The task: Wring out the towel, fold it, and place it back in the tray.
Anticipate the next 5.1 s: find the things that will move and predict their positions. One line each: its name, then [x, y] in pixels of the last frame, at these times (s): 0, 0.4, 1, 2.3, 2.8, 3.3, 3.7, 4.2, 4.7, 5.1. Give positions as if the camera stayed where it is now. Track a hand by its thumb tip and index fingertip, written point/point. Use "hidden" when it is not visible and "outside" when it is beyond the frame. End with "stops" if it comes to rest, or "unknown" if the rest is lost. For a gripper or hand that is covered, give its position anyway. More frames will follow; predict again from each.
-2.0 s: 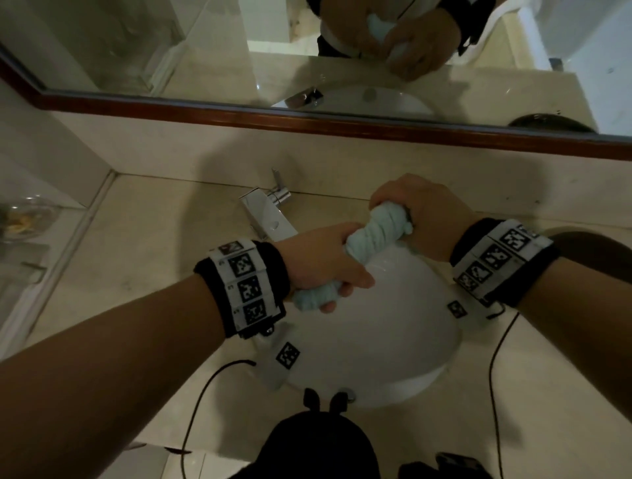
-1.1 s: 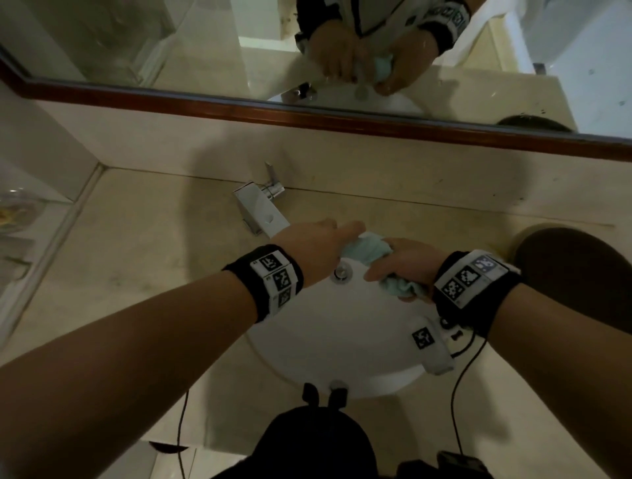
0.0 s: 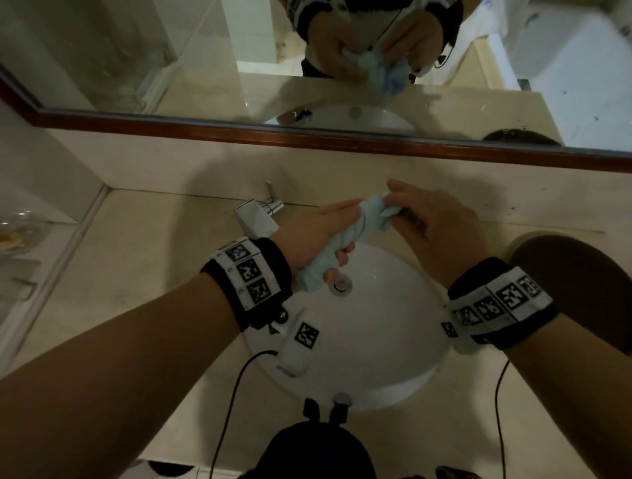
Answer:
light green towel with purple patterned band: [348, 235] [352, 226] [339, 216] [376, 234] [375, 222] [357, 229] [359, 230] [361, 238] [363, 253] [353, 248]
left hand: [360, 207]/[368, 208] [367, 197]/[383, 218] [358, 187]/[381, 210] [351, 220]/[351, 200] [355, 219]/[333, 206] [325, 222]/[322, 220] [320, 225]/[321, 222] [333, 242]/[333, 236] [335, 264]/[330, 250] [328, 252]/[323, 234]
right hand: [392, 215]/[385, 200] [403, 151]/[396, 131] [385, 185]/[362, 143] [364, 259]/[369, 254] [367, 262]/[363, 247] [352, 270]/[362, 258] [354, 267]/[359, 253] [356, 274]/[365, 265] [375, 286]/[381, 262] [359, 270]/[365, 233]

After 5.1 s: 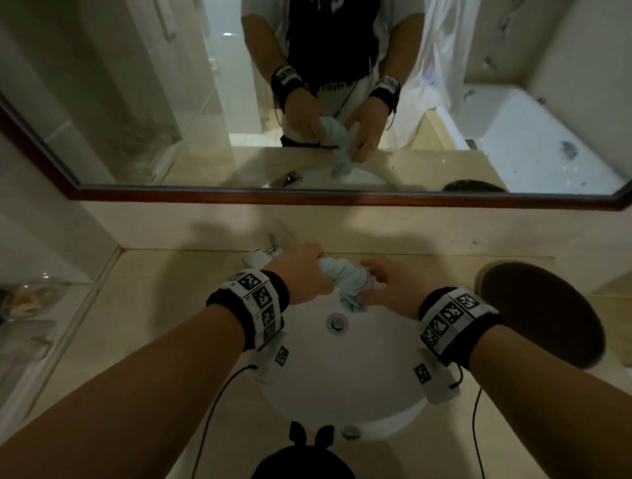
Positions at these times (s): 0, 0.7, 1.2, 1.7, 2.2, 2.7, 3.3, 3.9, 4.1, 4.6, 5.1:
light green towel with purple patterned band: [349, 279] [342, 262] [384, 273] [380, 286] [356, 262] [361, 211] [380, 198] [390, 239] [389, 253] [369, 250] [383, 234]
left hand: [330, 284]/[324, 270] [349, 270]/[353, 249] [416, 266]/[392, 263] [398, 310]/[378, 278] [336, 289]/[325, 254] [254, 255]/[259, 249] [326, 230]/[354, 246] [368, 183]/[362, 178] [413, 239]/[393, 183] [354, 199]/[356, 156] [327, 204]/[331, 155]
right hand: [356, 297]/[357, 268] [355, 285]/[343, 270] [383, 305]/[387, 295] [388, 290]/[383, 279] [384, 245]/[383, 246] [457, 191]/[444, 190] [465, 136]/[453, 113] [416, 214]/[399, 222] [425, 191]/[382, 219] [399, 188]/[387, 171] [442, 159]/[433, 144]

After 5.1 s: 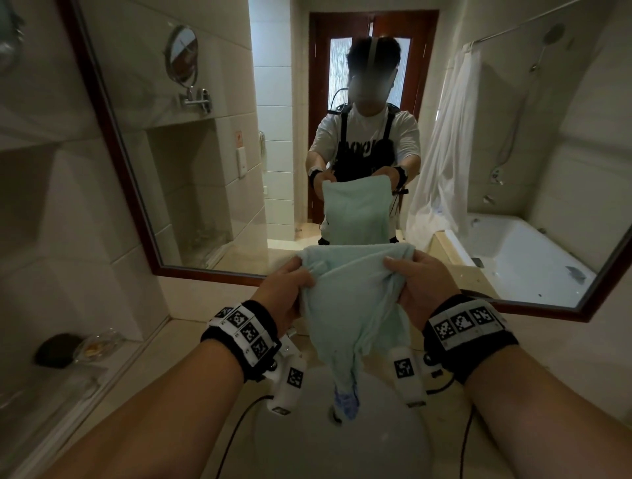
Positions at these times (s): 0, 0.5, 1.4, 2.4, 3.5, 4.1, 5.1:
light green towel with purple patterned band: [353, 301] [359, 299] [349, 311] [361, 291] [362, 318] [371, 332] [366, 308]
left hand: [319, 279]/[324, 254] [318, 266]/[316, 241] [324, 274]/[333, 285] [317, 270]/[317, 246] [329, 311]/[316, 271] [338, 289]/[342, 289] [320, 255]/[327, 254]
right hand: [385, 260]/[384, 252] [404, 264]/[408, 244] [395, 274]/[385, 279] [440, 236]/[433, 252] [416, 258]/[430, 208] [445, 258]/[444, 244] [488, 239]/[468, 233]

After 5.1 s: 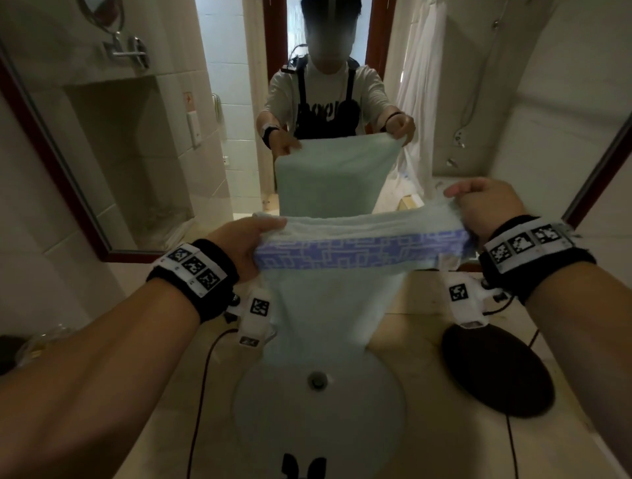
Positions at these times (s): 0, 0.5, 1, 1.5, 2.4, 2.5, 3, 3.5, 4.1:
light green towel with purple patterned band: [341, 281] [429, 277] [567, 339] outside [499, 422] [502, 435] [502, 451] [487, 453] [497, 458]
left hand: [288, 229]/[296, 227] [365, 214]/[370, 199] [460, 179]/[437, 151] [517, 236]/[472, 197] [431, 330]/[426, 302] [428, 351]/[424, 318] [433, 425]/[405, 387] [417, 464]/[394, 446] outside
right hand: [462, 201]/[442, 196] [622, 212]/[614, 181] outside outside [612, 390]/[590, 368] [624, 418]/[599, 388] [609, 477]/[590, 455] outside outside

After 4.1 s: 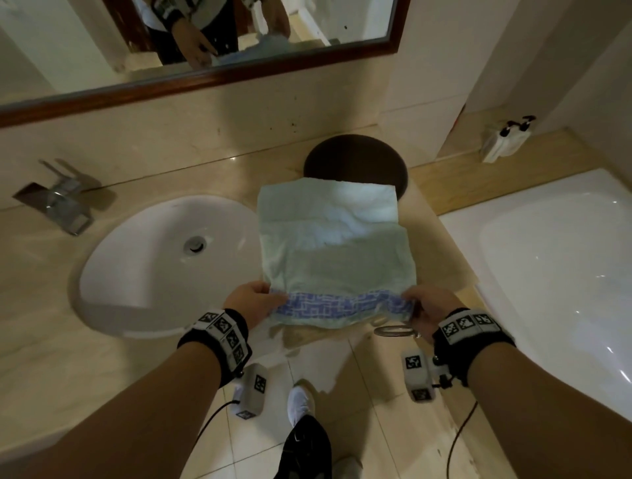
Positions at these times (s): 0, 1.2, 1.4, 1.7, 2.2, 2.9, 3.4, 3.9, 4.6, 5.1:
light green towel with purple patterned band: [336, 252] [327, 254] [328, 255] [329, 245] [327, 247] [329, 241] [327, 243] [331, 157] [328, 232] [321, 174]
left hand: [287, 298]/[277, 303] [264, 284]/[265, 299] [262, 283]/[264, 299] [254, 265]/[256, 287] [254, 260]/[257, 278] [250, 261]/[254, 279] [267, 290]/[262, 290] [224, 130]/[224, 139] [208, 182]/[201, 196] [201, 91]/[195, 88]
right hand: [401, 309]/[398, 303] [391, 297]/[384, 289] [393, 292]/[391, 291] [405, 274]/[405, 293] [385, 310]/[393, 295] [405, 259]/[400, 253] [393, 308]/[397, 307] [444, 127]/[446, 134] [447, 175]/[458, 185] [449, 100]/[463, 96]

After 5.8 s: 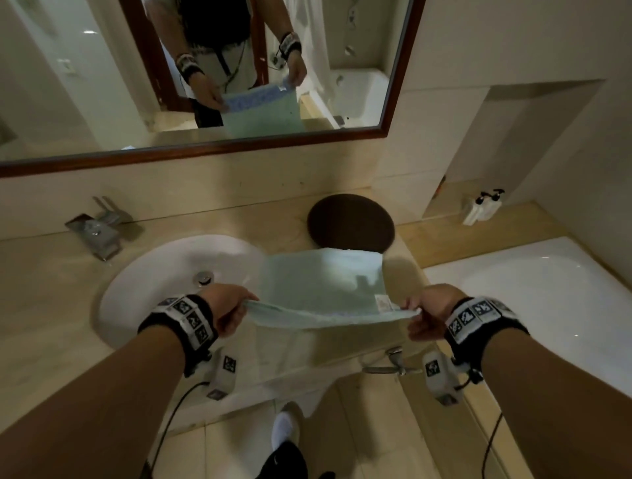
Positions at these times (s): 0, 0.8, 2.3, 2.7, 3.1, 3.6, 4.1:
light green towel with purple patterned band: [324, 288] [322, 281] [291, 282] [290, 273] [337, 227] [352, 221] [352, 221]
left hand: [248, 300]/[254, 306] [268, 254]/[263, 260] [282, 264]/[274, 277] [281, 258]/[275, 263] [325, 215]/[318, 211] [310, 218]/[305, 220] [315, 220]/[315, 224]
right hand: [415, 313]/[406, 312] [374, 250]/[378, 254] [316, 260]/[329, 258] [305, 263]/[306, 259] [352, 215]/[356, 213] [384, 215]/[391, 215] [385, 214]/[393, 213]

